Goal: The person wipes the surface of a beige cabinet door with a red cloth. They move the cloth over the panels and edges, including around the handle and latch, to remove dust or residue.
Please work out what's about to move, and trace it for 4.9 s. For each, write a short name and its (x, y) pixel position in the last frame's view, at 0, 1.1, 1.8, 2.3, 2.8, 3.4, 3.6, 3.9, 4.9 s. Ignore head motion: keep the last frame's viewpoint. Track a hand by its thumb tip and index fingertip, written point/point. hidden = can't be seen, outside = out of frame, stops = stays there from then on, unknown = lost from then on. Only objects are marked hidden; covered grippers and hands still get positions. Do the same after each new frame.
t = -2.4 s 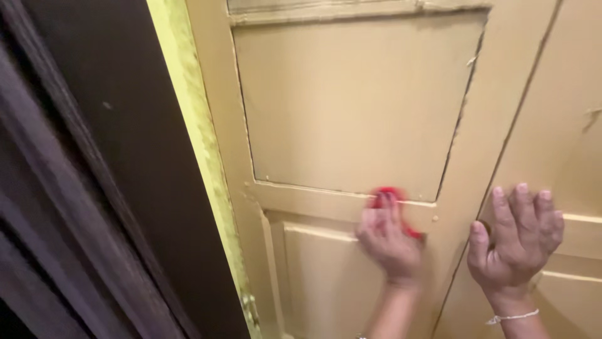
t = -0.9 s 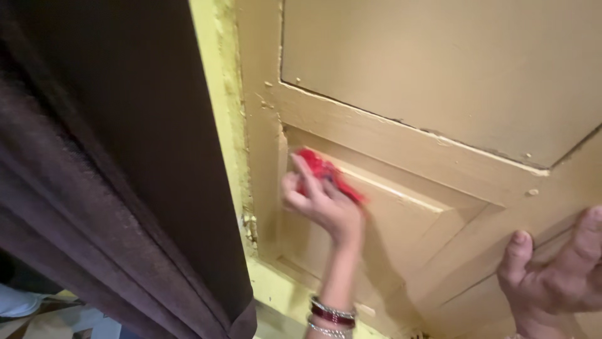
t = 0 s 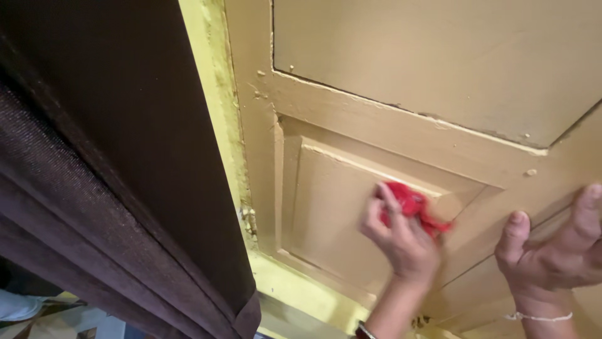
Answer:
red cloth: (408, 204) (387, 181) (401, 260) outside (299, 21) outside outside outside (473, 120)
left hand: (395, 205)/(371, 184) (373, 176)/(343, 158) (378, 222)/(404, 217) outside (250, 26)/outside (241, 33)/outside (239, 39)/outside (246, 42)/outside (262, 38)/outside
right hand: (517, 223)/(594, 197) (514, 222)/(587, 197) (490, 284)/(512, 233) outside (321, 53)/(311, 5) (269, 7)/outside outside outside (460, 174)/(414, 153)

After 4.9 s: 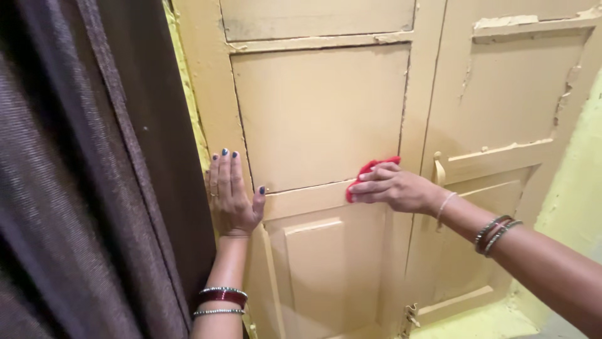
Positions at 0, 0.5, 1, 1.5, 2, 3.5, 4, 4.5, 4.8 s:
red cloth: (370, 175) (401, 33) (275, 83) outside outside outside outside (361, 26) (417, 46)
left hand: (260, 185)/(233, 156) (253, 114)/(220, 78) (239, 76)/(210, 29) (234, 57)/(206, 19) (227, 59)/(211, 19) (224, 62)/(211, 19) (223, 51)/(181, 22) (231, 57)/(197, 24) (239, 102)/(210, 69)
right hand: (381, 199)/(357, 201) (404, 41)/(408, 18) (294, 96)/(282, 84) (305, 26)/outside outside outside outside (376, 56)/(348, 59) (419, 60)/(413, 36)

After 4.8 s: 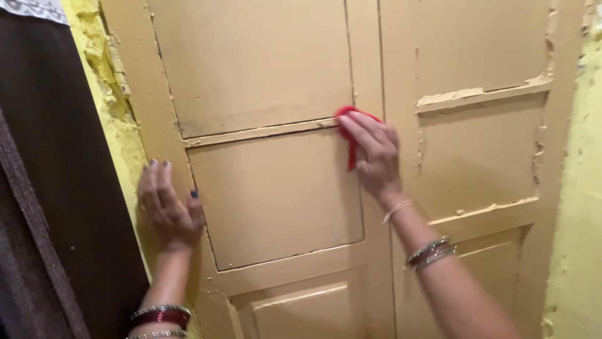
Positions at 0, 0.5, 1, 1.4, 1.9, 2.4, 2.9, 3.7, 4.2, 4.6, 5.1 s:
red cloth: (352, 127) (214, 190) (307, 190) (299, 214) (217, 237) (210, 263) (338, 251) (363, 272) (357, 237) (288, 243) (248, 207)
left hand: (188, 186)/(162, 160) (172, 198)/(156, 174) (173, 200)/(162, 177) (170, 203)/(163, 178) (165, 213)/(155, 188) (190, 272)/(172, 244) (229, 272)/(206, 247) (224, 275)/(206, 249) (220, 283)/(206, 256) (217, 292)/(206, 263) (182, 242)/(173, 210)
right hand: (357, 138)/(345, 119) (216, 215)/(201, 191) (298, 217)/(300, 185) (299, 233)/(288, 211) (229, 240)/(214, 221) (206, 286)/(193, 274) (352, 272)/(332, 273) (362, 286)/(351, 267) (350, 249)/(359, 223) (285, 251)/(285, 233) (258, 219)/(249, 203)

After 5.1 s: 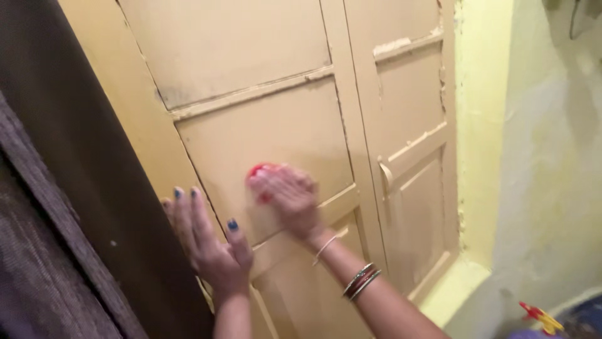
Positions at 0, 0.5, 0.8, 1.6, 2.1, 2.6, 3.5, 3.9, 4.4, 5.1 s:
red cloth: (263, 179) (234, 142) (308, 92) (219, 147) (234, 144) (290, 126) (273, 268) (350, 231) (345, 260) (378, 295)
left hand: (228, 224)/(197, 196) (215, 203)/(191, 175) (222, 200)/(196, 173) (219, 203)/(192, 179) (223, 204)/(193, 179) (227, 204)/(199, 180) (254, 286)/(233, 268) (256, 303)/(239, 284) (257, 301)/(237, 284) (259, 300)/(234, 286)
right hand: (275, 188)/(264, 173) (250, 157)/(235, 137) (296, 110)/(301, 85) (236, 164)/(215, 146) (247, 164)/(233, 140) (283, 145)/(283, 120) (280, 280)/(281, 260) (348, 242)/(348, 225) (346, 265)/(352, 242) (374, 303)/(376, 287)

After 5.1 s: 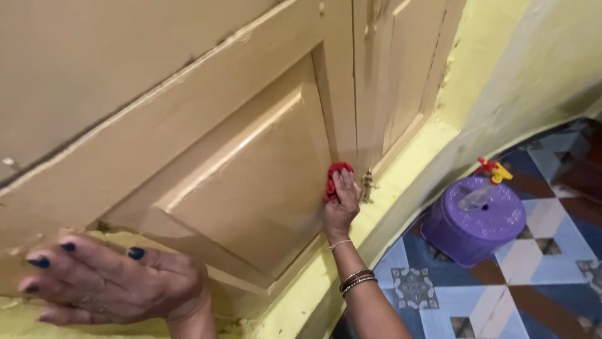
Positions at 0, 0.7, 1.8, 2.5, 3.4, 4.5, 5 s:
red cloth: (338, 179) (256, 311) (251, 207) (299, 49) (404, 32) outside (429, 27)
left hand: (132, 248)/(66, 236) (127, 270)/(77, 230) (234, 281)/(205, 256) (278, 189)/(247, 172) (358, 66)/(344, 30) (364, 76)/(336, 40) (358, 78)/(329, 51)
right hand: (332, 188)/(336, 171) (262, 310)/(258, 284) (271, 238)/(249, 236) (304, 97)/(294, 78) (420, 25)/outside (441, 16)/outside (420, 57)/(425, 25)

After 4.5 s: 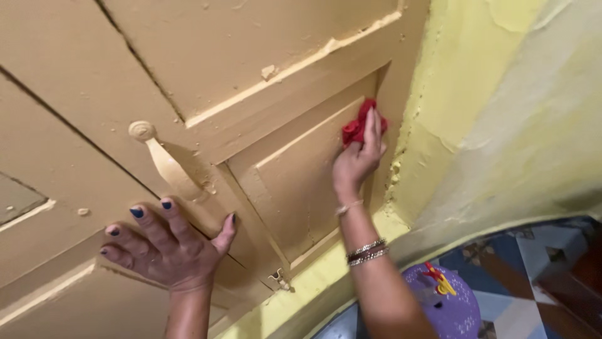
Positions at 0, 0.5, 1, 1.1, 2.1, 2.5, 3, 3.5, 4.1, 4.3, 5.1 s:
red cloth: (361, 125) (347, 153) (340, 197) (320, 232) (330, 203) (226, 173) (297, 268) (341, 236) (328, 252) (370, 225) (345, 230)
left hand: (230, 218)/(167, 201) (219, 222)/(166, 206) (264, 263)/(234, 247) (263, 264)/(234, 250) (260, 271)/(233, 271) (260, 278)/(230, 275) (294, 296)/(272, 283) (290, 297)/(275, 276) (292, 286)/(274, 273) stops
right hand: (355, 149)/(365, 115) (335, 180)/(342, 151) (331, 210)/(339, 195) (310, 234)/(313, 225) (324, 207)/(318, 203) (235, 177)/(222, 160) (292, 277)/(281, 281) (336, 243)/(330, 242) (324, 257)/(321, 253) (365, 226)/(365, 222) (344, 235)/(338, 231)

